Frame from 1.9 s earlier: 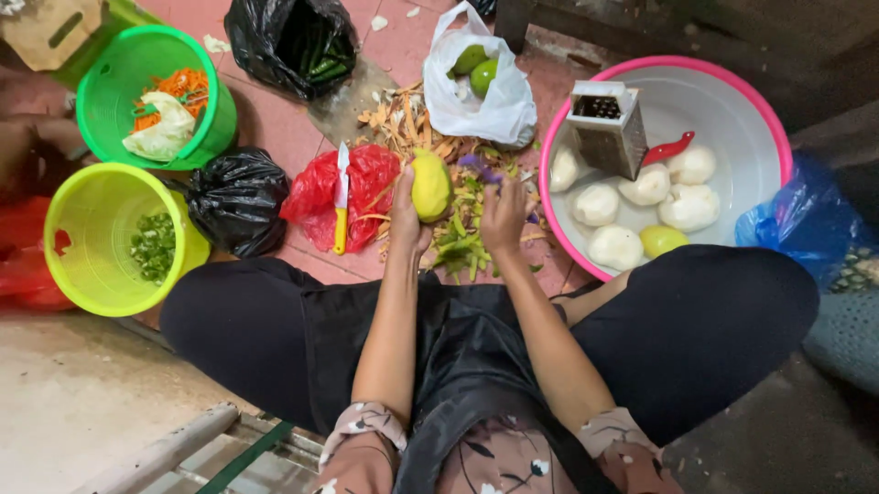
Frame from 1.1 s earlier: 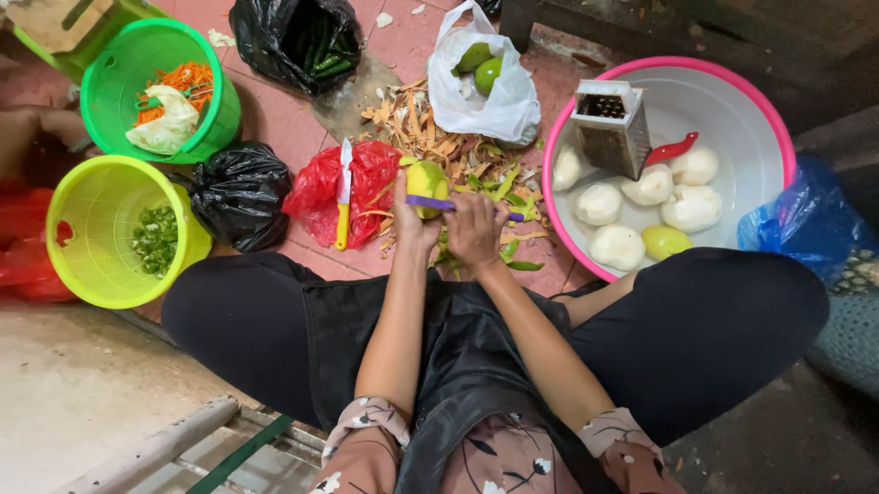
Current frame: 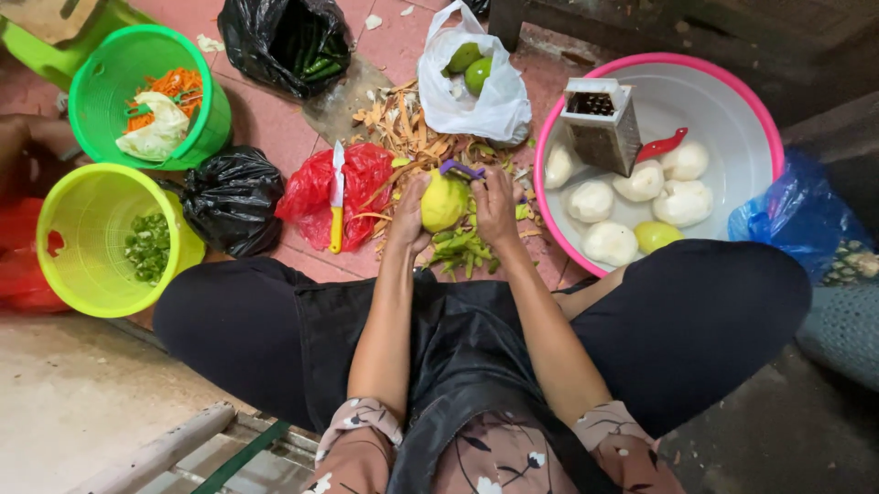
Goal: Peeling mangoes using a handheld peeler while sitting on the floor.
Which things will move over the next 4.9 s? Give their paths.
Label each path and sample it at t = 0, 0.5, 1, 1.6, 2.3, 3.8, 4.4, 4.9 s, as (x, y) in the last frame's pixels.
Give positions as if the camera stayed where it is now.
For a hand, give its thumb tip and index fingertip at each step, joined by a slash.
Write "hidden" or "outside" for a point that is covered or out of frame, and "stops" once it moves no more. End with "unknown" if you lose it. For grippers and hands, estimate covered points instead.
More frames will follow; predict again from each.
partly peeled yellow mango: (444, 200) (410, 184) (417, 192) (442, 201) (416, 193) (411, 185) (414, 186) (429, 188)
purple handheld peeler: (479, 178) (468, 191) (468, 190) (478, 177) (501, 176) (497, 165) (464, 201) (474, 186)
left hand: (424, 176)/(428, 177) (381, 167)/(408, 165) (395, 170)/(401, 176) (427, 180)/(431, 183) (382, 173)/(425, 171) (372, 171)/(412, 165) (382, 169)/(413, 171) (403, 162)/(425, 169)
right hand: (474, 178)/(473, 173) (456, 189)/(459, 177) (450, 188)/(454, 176) (466, 179)/(470, 169) (493, 176)/(499, 168) (492, 185)/(496, 167) (453, 205)/(458, 193) (462, 188)/(466, 175)

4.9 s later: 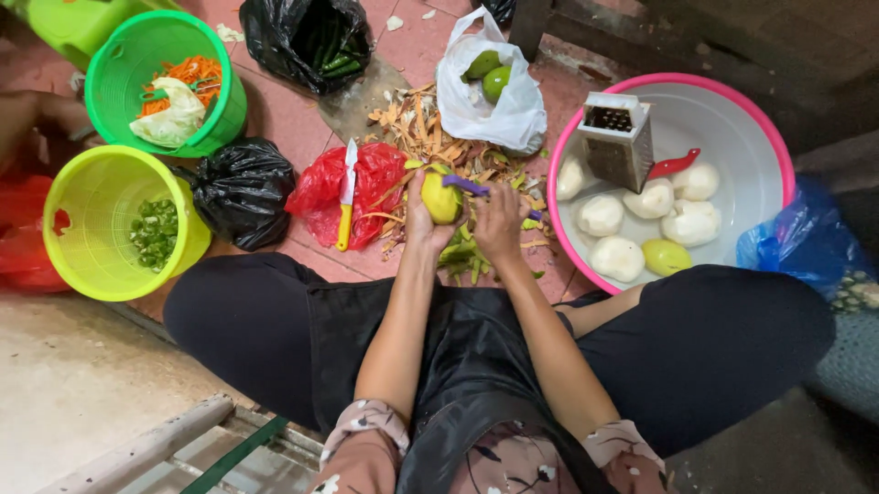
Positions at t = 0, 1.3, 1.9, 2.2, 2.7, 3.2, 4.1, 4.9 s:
partly peeled yellow mango: (441, 195) (434, 202) (418, 186) (418, 191) (435, 196) (446, 202) (429, 198) (444, 201)
purple handheld peeler: (488, 195) (535, 188) (489, 188) (465, 214) (475, 203) (490, 188) (500, 184) (504, 172)
left hand: (417, 167)/(438, 176) (430, 198)/(430, 171) (389, 169)/(414, 168) (388, 172)/(413, 175) (416, 172)/(419, 175) (430, 177)/(432, 179) (405, 179)/(425, 174) (423, 172)/(450, 179)
right hand: (476, 197)/(479, 184) (525, 185)/(532, 180) (463, 202)/(496, 172) (450, 215)/(455, 201) (462, 205)/(462, 193) (484, 188)/(486, 181) (498, 187)/(499, 183) (499, 171)/(501, 167)

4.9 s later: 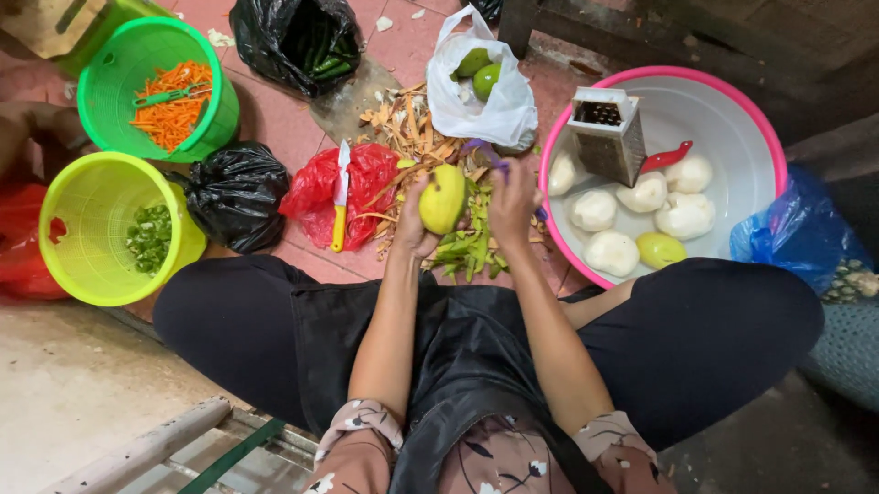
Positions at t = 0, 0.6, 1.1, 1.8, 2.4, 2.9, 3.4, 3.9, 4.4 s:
partly peeled yellow mango: (442, 199) (425, 185) (440, 188) (450, 207) (414, 182) (428, 185) (447, 195) (426, 195) (442, 178)
purple handheld peeler: (501, 170) (466, 212) (474, 195) (487, 184) (470, 202) (468, 199) (491, 183) (515, 169) (536, 250)
left hand: (420, 171)/(448, 178) (399, 168)/(427, 170) (421, 170)/(432, 170) (437, 186)/(446, 188) (388, 163)/(412, 166) (406, 169)/(412, 177) (431, 176)/(433, 178) (380, 178)/(437, 174) (411, 160)/(452, 165)
right hand: (496, 169)/(498, 165) (448, 216)/(453, 199) (457, 195)/(460, 183) (479, 181)/(479, 175) (450, 201)/(458, 190) (447, 201)/(450, 187) (479, 181)/(482, 173) (512, 174)/(513, 171) (505, 231)/(513, 229)

